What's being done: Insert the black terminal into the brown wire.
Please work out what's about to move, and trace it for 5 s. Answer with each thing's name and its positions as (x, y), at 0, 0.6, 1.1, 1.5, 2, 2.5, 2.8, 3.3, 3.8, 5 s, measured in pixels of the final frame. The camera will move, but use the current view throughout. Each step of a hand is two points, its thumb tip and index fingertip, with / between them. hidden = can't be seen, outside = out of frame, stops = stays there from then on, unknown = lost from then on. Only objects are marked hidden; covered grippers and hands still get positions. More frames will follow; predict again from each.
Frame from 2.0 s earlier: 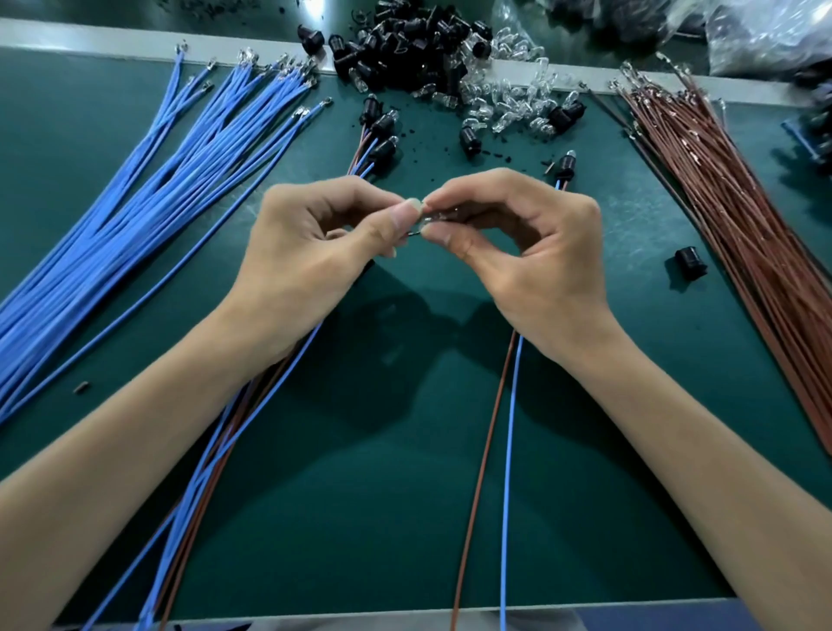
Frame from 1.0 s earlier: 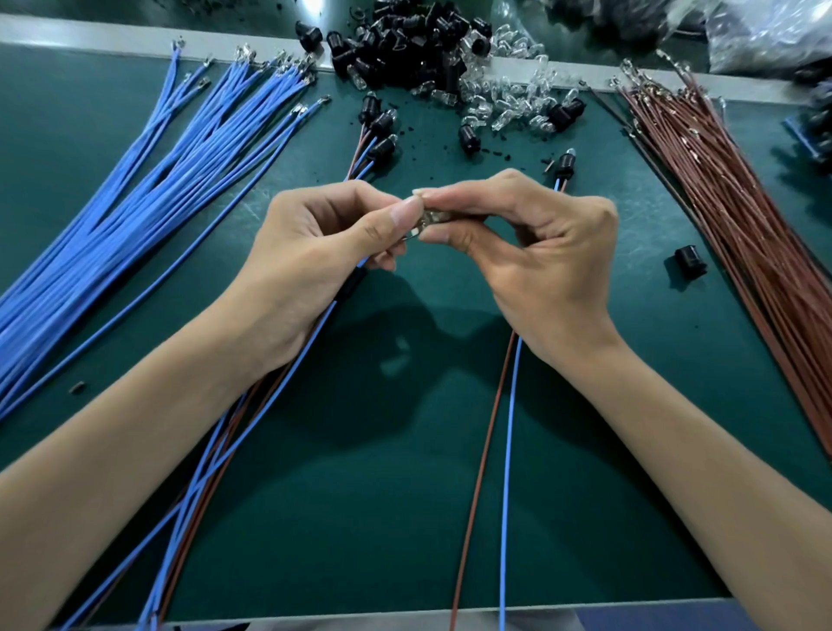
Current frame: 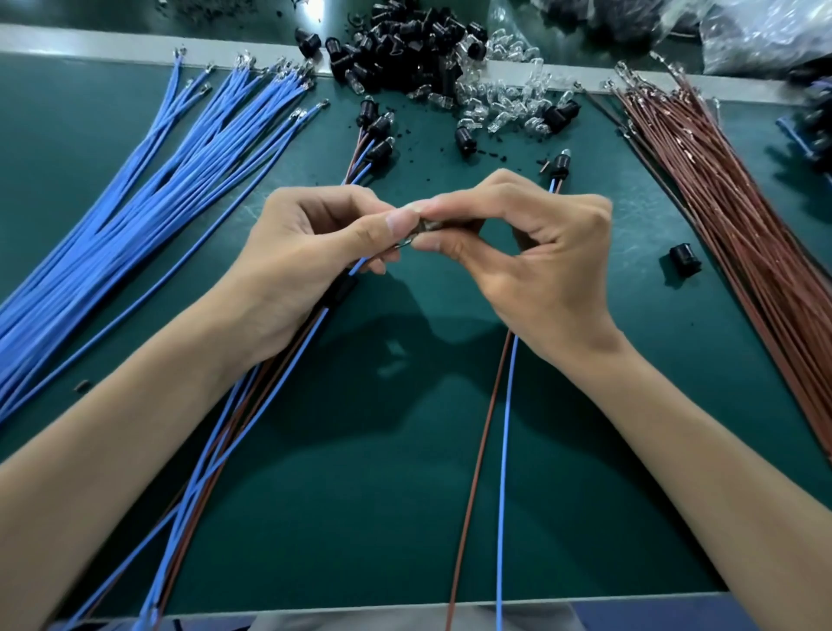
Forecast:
black socket with blue and brown wires: (339, 289) (333, 294) (345, 284) (402, 223) (423, 227) (429, 236) (437, 247) (448, 247) (473, 187) (332, 114)
left hand: (422, 222)/(416, 250) (412, 227)/(410, 258) (412, 218)/(426, 239) (414, 272)/(400, 256) (410, 236)/(410, 276) (416, 237)/(416, 281) (424, 244)/(418, 295) (410, 250)/(392, 296) (396, 212)/(414, 209) (354, 170)/(351, 142)
right hand: (415, 231)/(427, 191) (410, 235)/(420, 202) (421, 224)/(429, 194) (479, 179)/(491, 144) (477, 199)/(490, 156) (442, 237)/(443, 189) (409, 270)/(404, 238) (424, 260)/(426, 247) (454, 189)/(461, 153) (394, 147)/(393, 147)

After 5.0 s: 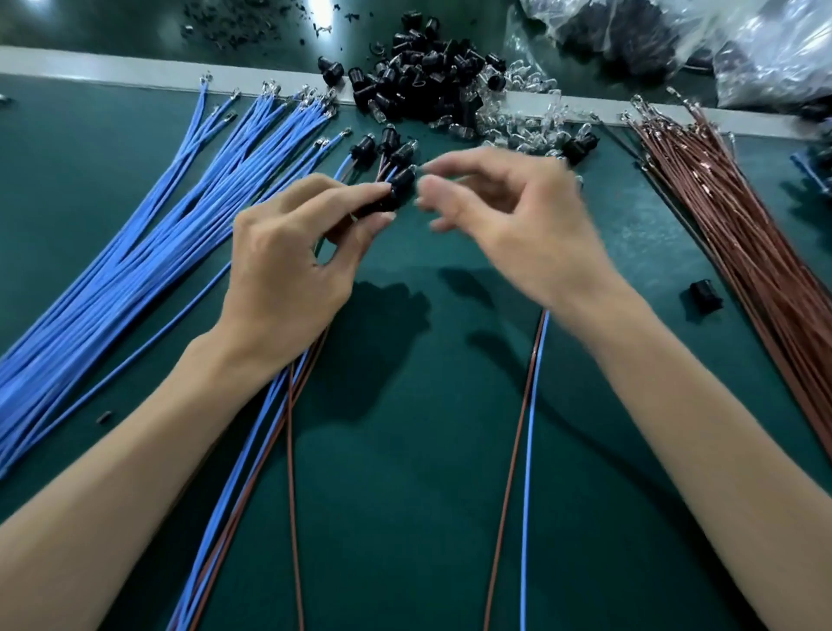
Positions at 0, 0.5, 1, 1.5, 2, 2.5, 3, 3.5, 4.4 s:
black terminal socket: (380, 202) (376, 206) (383, 210) (408, 216) (492, 358) (496, 367) (485, 355) (444, 255) (443, 242)
brown wire: hidden hidden (707, 186) (619, 217) (541, 257) (556, 274) (497, 281) (443, 225) (653, 228)
left hand: (383, 205)/(380, 177) (381, 205)/(380, 185) (387, 211)/(386, 190) (395, 227)/(425, 211) (480, 350)/(501, 353) (478, 358)/(496, 368) (483, 336)/(511, 355) (429, 255)/(463, 260) (437, 254)/(445, 241)
right hand: (423, 183)/(420, 182) (663, 194)/(694, 176) (699, 180)/(707, 176) (603, 86)/(594, 79) (611, 154)/(605, 125) (600, 166)/(590, 133) (600, 145)/(582, 123) (458, 200)/(414, 187) (484, 180)/(459, 207)

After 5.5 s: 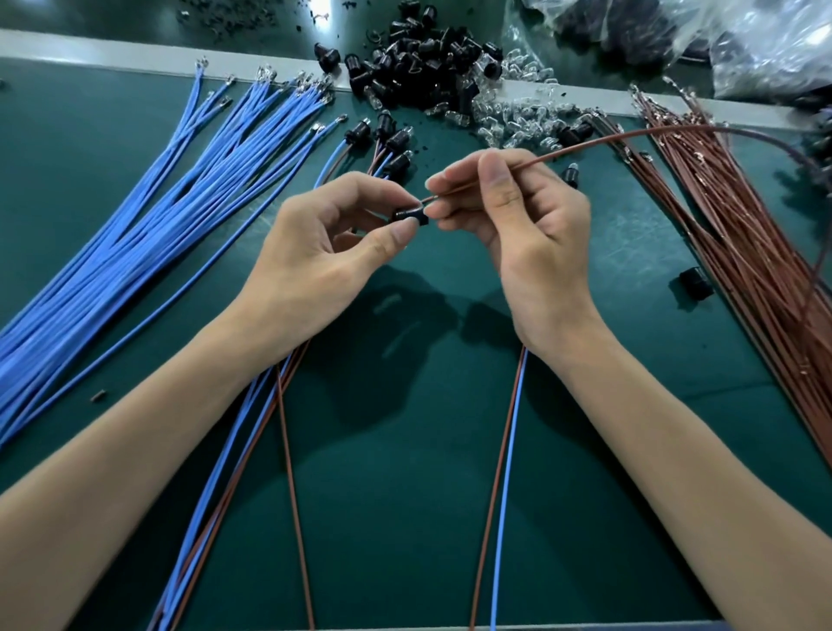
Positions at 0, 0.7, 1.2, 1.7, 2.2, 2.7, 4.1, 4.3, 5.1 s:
black terminal socket: (411, 215) (419, 218) (425, 218) (429, 225) (436, 245) (435, 239) (431, 231) stops
brown wire: (702, 128) (699, 125) (680, 138) (634, 157) (630, 148) (596, 148) (503, 175) (503, 180) (384, 296)
left hand: (418, 228)/(423, 208) (418, 225)/(425, 207) (419, 227)/(427, 211) (434, 238)/(435, 228) (441, 258)/(441, 249) (438, 251)/(438, 245) (435, 245)/(434, 242) (437, 242)/(435, 240) (435, 241)/(433, 232)
right hand: (479, 162)/(450, 177) (471, 167)/(436, 194) (454, 175)/(429, 200) (458, 168)/(447, 166) (492, 151)/(475, 188) (528, 133)/(496, 157) (516, 133)/(486, 160) (547, 127)/(508, 157) (460, 167)/(443, 194)

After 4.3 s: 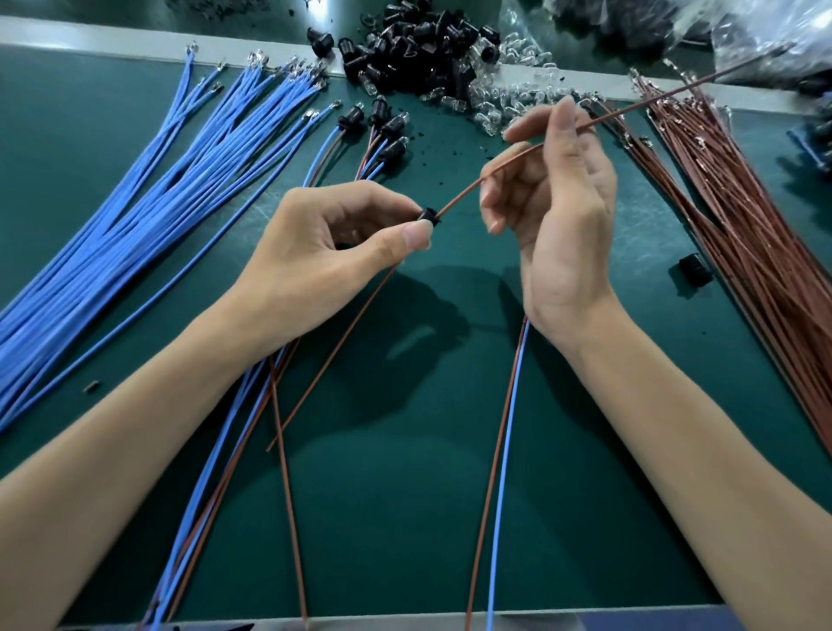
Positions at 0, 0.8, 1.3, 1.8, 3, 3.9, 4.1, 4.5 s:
black socket with blue and brown wires: (351, 121) (351, 121) (351, 121) (351, 121) (351, 121) (398, 131) stops
black terminal socket: (428, 216) (425, 214) (406, 194) (392, 182) (382, 175) (397, 187) (321, 174) (324, 193)
brown wire: (501, 165) (380, 285) (343, 308) (334, 313) (339, 318) (331, 346) (318, 341) (301, 353)
black socket with blue and brown wires: (512, 377) (512, 377) (512, 377) (512, 377) (512, 377) (459, 375) stops
black socket with blue and brown wires: (393, 151) (393, 151) (393, 151) (393, 151) (468, 152) stops
black socket with blue and brown wires: (394, 126) (394, 126) (394, 126) (394, 126) (420, 165) stops
black socket with blue and brown wires: (380, 112) (380, 112) (380, 112) (380, 112) (380, 112) (416, 124) stops
left hand: (433, 229)/(431, 227) (432, 228)/(430, 219) (411, 205)/(413, 198) (394, 191)/(399, 182) (388, 185)/(394, 181) (391, 197)/(395, 191) (322, 173)/(313, 170) (326, 190)/(308, 176)
right hand: (546, 110)/(506, 141) (457, 152)/(440, 180) (439, 171)/(425, 202) (386, 243)/(378, 232) (399, 229)/(417, 236) (413, 218)/(432, 189) (413, 219)/(428, 192) (414, 220)/(424, 195)

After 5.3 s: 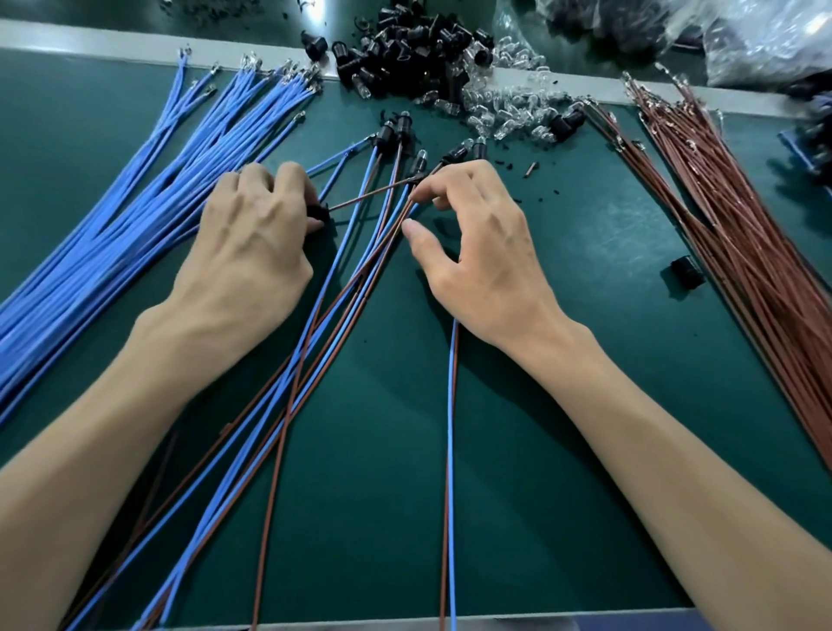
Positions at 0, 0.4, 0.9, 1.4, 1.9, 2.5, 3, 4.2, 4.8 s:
black terminal socket: (317, 212) (282, 147) (391, 187) (290, 197) (305, 213) (377, 178) (404, 219) stops
brown wire: (166, 449) (186, 351) (335, 357) (286, 353) (244, 381) (324, 333) (331, 364) (328, 361) (326, 368)
blue wire: hidden hidden hidden hidden (266, 280) (363, 252) (456, 160) (607, 132) (620, 140)
blue wire: (208, 229) (214, 229) (225, 228) stops
left hand: (304, 213)/(295, 187) (278, 157)/(284, 141) (407, 206)/(399, 190) (304, 189)/(285, 189) (323, 226)/(300, 222) (399, 206)/(366, 184) (423, 252)/(411, 229) (418, 233)/(406, 213) (417, 235)/(411, 218)
right hand: (406, 223)/(414, 200) (418, 211)/(421, 199) (376, 241)/(372, 224) (391, 231)/(375, 211) (389, 233)/(373, 224) (403, 205)/(400, 206) (441, 172)/(424, 189) (449, 157)/(451, 169) (423, 186)/(426, 180)

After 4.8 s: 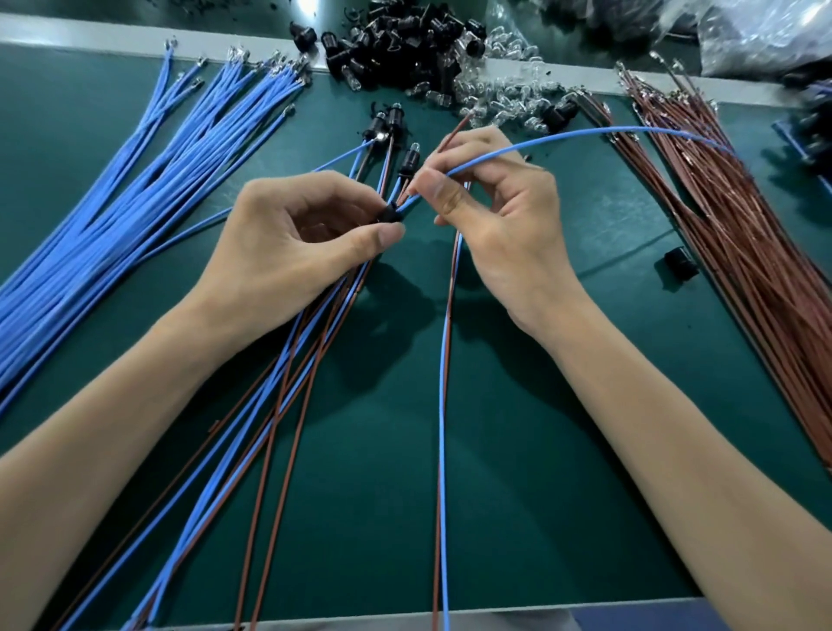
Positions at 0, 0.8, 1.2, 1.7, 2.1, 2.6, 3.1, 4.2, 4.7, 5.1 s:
black terminal socket: (389, 215) (395, 227) (403, 229) (402, 221) (403, 220) (401, 226) (400, 221) (405, 225) (405, 223) (396, 219)
blue wire: (611, 129) (599, 145) (586, 130) (567, 94) (469, 156) (419, 207) (349, 287) (306, 347) (301, 351) (291, 352)
left hand: (407, 229)/(401, 211) (405, 230)/(420, 225) (409, 232)/(421, 231) (403, 222)/(412, 228) (402, 224)/(411, 228) (406, 232)/(410, 233) (406, 226)/(410, 231) (409, 233)/(416, 231) (407, 230)/(413, 233) (403, 225)/(405, 227)
right hand: (412, 179)/(415, 172) (383, 206)/(406, 213) (394, 187)/(402, 205) (435, 144)/(425, 164) (461, 128)/(445, 157) (422, 166)/(413, 193) (444, 146)/(420, 155) (414, 183)/(426, 178) (461, 136)/(468, 110) (417, 171)/(402, 175)

